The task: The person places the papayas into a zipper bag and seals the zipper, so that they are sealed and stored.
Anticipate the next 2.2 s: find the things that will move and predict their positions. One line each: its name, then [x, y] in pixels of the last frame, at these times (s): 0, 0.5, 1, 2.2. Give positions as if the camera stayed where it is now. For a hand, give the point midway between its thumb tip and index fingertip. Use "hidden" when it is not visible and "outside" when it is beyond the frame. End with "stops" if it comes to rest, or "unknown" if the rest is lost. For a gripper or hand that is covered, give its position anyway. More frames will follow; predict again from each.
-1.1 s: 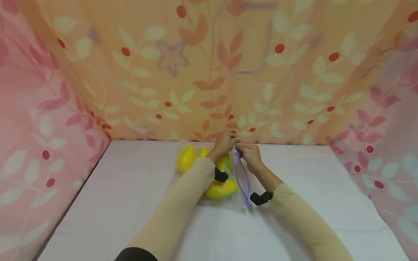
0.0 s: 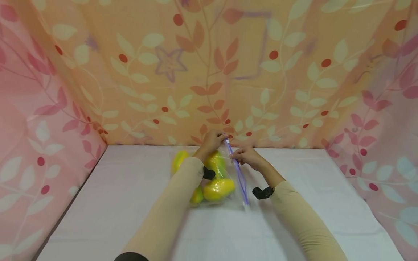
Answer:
right hand: [231, 159] [235, 161] [230, 149] unknown

